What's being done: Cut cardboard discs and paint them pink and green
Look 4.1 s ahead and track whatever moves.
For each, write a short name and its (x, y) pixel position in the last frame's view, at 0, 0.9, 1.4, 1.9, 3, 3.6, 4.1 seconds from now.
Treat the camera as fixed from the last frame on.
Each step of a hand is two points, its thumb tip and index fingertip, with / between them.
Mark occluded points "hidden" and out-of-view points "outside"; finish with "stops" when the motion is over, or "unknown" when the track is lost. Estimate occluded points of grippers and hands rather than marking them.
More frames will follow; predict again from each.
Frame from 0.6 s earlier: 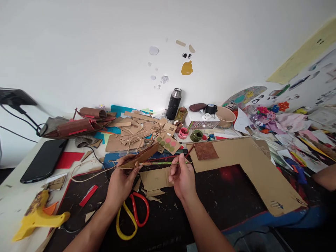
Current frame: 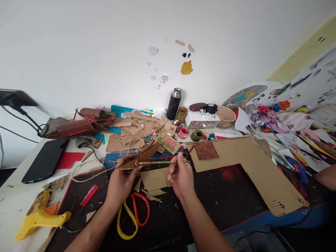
thin green-handled paintbrush: (161, 162) (163, 165) (162, 163) (169, 159) (171, 156) (166, 160) (168, 159)
right hand: (181, 152)/(172, 162) (183, 155)/(174, 165) (182, 153)/(173, 163) (188, 151)/(180, 160) (190, 148)/(182, 156) (183, 150)/(176, 160) (186, 150)/(178, 159)

